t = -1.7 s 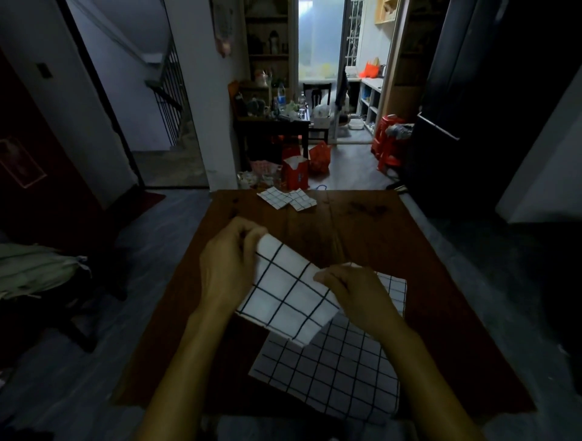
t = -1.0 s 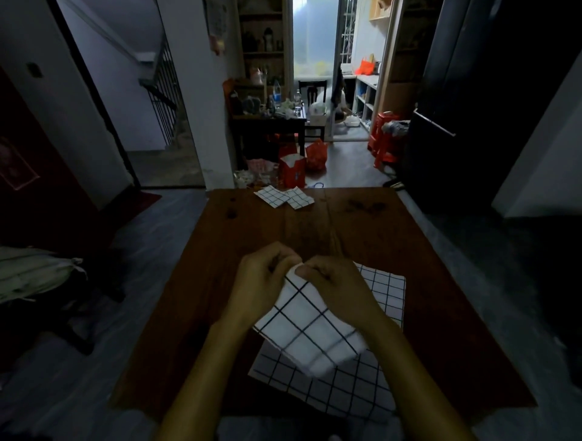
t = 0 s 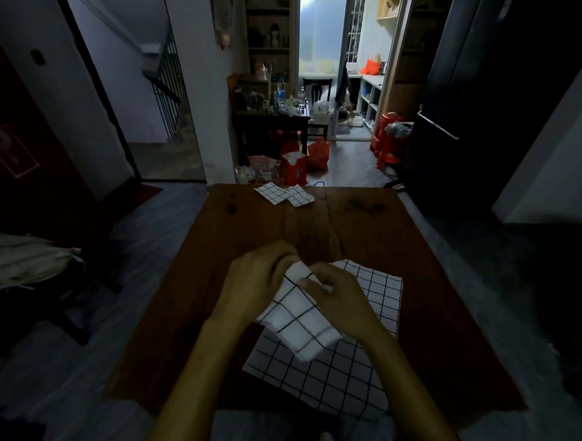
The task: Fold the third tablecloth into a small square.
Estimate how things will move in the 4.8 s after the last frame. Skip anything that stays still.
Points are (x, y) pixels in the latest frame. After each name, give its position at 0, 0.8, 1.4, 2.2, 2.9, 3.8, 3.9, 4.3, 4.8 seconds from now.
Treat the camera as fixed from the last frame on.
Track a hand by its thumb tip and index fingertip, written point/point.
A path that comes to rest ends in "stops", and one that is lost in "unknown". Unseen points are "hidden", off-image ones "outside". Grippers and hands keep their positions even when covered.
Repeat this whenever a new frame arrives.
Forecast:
white grid-pattern tablecloth: (298, 311) (300, 325) (283, 332) outside outside (22, 176) (31, 168) (85, 152) (141, 125)
left hand: (295, 258)/(298, 256) (277, 312)/(278, 304) (272, 336)/(269, 331) outside outside outside (1, 157)/outside (65, 142)/(61, 142) (127, 116)/(125, 116)
right hand: (299, 277)/(300, 283) (323, 292)/(317, 299) (296, 312)/(288, 302) outside outside (14, 163)/(20, 150) (24, 156)/(32, 145) (84, 143)/(92, 136) (141, 117)/(148, 113)

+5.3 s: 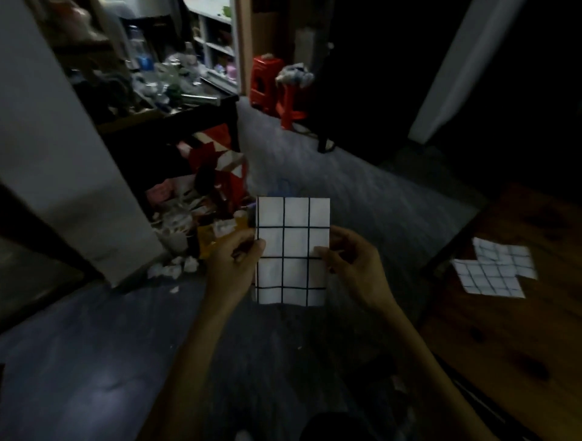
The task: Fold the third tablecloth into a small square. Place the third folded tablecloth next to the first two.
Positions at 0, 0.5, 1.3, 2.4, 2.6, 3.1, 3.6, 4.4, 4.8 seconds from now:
white grid-pattern tablecloth: (292, 251) (359, 200) (462, 175) (501, 221) stops
left hand: (264, 238)/(267, 236) (353, 174)/(356, 170) (463, 145)/(469, 139) (545, 188)/(552, 190) (566, 164)/(569, 167) outside outside outside outside
right hand: (317, 247)/(322, 224) (384, 191)/(394, 178) (482, 165)/(491, 162) (541, 214)/(544, 221) (565, 183)/(568, 187) outside outside outside outside

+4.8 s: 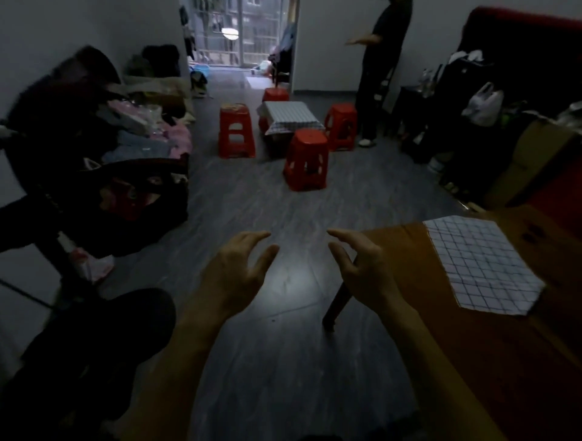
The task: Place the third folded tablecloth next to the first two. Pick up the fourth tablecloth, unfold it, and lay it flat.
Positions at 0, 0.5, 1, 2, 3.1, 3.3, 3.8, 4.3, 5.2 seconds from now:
white grid-pattern tablecloth: (482, 266) (482, 266) (482, 266) (482, 266) (474, 256) (483, 250) (484, 211) (496, 196) (559, 205)
left hand: (275, 244)/(267, 230) (309, 170)/(308, 166) (337, 133)/(341, 134) (441, 161)/(450, 163) (474, 209)/(481, 214) (492, 204)/(487, 216) (527, 178)/(543, 184) (537, 154)/(538, 158) (581, 149)/outside
right hand: (329, 244)/(329, 228) (337, 180)/(340, 175) (353, 150)/(355, 149) (439, 180)/(445, 180) (454, 219)/(451, 221) (472, 209)/(469, 211) (520, 168)/(531, 170) (534, 171)/(552, 177) (548, 155)/(559, 152)

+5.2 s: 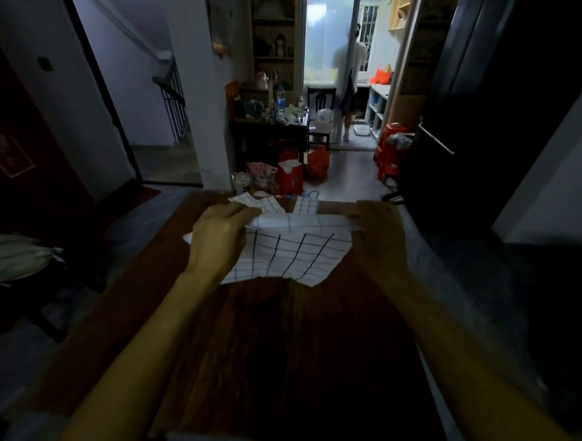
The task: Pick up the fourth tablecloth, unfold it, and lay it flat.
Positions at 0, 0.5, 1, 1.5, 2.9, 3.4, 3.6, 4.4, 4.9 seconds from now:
white grid-pattern tablecloth: (284, 247) (268, 310) (264, 355) (274, 348) (268, 351) (276, 350) stops
left hand: (233, 231)/(253, 209) (220, 332)/(236, 329) (219, 342)/(226, 342) (232, 322)/(237, 317) (273, 396)/(286, 355) (273, 398)/(278, 356) (275, 411)/(281, 370) (250, 398)/(236, 380) (240, 384)/(226, 357)
right hand: (354, 222)/(349, 213) (339, 347)/(328, 327) (331, 357)/(324, 349) (320, 320)/(317, 312) (323, 381)/(334, 372) (345, 388)/(349, 385) (317, 381)/(324, 363) (279, 391)/(283, 367) (286, 382)/(298, 361)

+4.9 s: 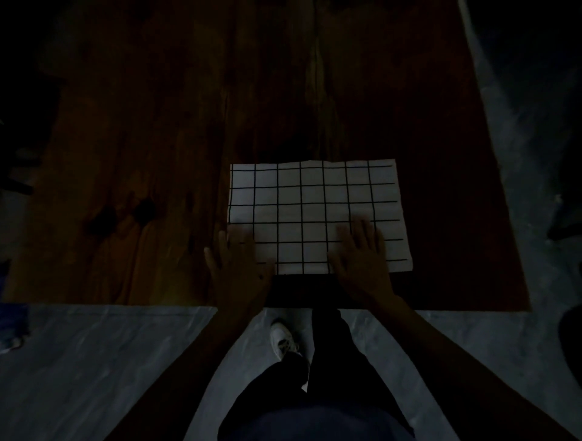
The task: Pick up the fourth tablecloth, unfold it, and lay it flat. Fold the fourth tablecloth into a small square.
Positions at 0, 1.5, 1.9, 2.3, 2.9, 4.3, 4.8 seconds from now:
white grid-pattern tablecloth: (315, 216) (315, 216) (315, 216) (315, 216) (315, 216) (315, 214) (300, 187)
left hand: (271, 259)/(246, 229) (300, 248)/(290, 218) (302, 242)/(290, 213) (304, 243)/(297, 211) (293, 280)/(293, 271) (296, 268)/(290, 260) (266, 183)/(274, 167)
right hand: (331, 251)/(341, 224) (308, 252)/(312, 227) (306, 243)/(312, 216) (307, 244)/(311, 214) (317, 281)/(316, 255) (314, 276)/(315, 259) (322, 178)/(323, 186)

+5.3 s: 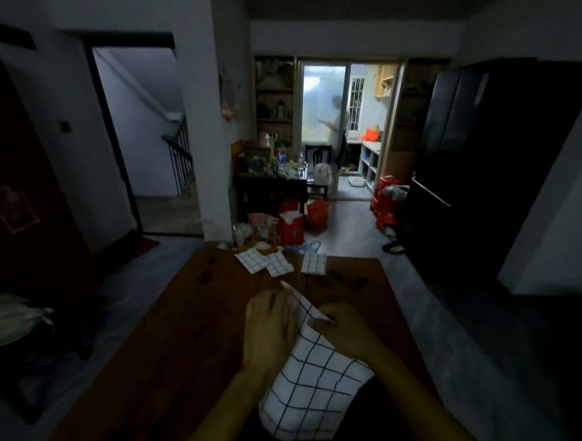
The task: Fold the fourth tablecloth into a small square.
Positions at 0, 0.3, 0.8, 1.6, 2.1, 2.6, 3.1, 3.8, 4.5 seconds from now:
white grid-pattern tablecloth: (311, 373) (316, 343) (314, 320) (309, 267) (302, 239) (310, 235) (325, 214) (311, 240) (321, 259)
left hand: (291, 310)/(293, 298) (316, 299)/(321, 295) (314, 264)/(323, 264) (311, 196)/(321, 194) (296, 164)/(306, 159) (298, 171)/(307, 174) (289, 195)/(295, 200) (315, 177)/(322, 175) (296, 200)/(306, 195)
right hand: (307, 319)/(326, 332) (308, 291)/(312, 304) (318, 254)/(314, 254) (317, 188)/(318, 195) (318, 160)/(316, 168) (328, 140)/(324, 147) (358, 121)/(353, 138) (328, 169)/(329, 174) (360, 201)/(358, 199)

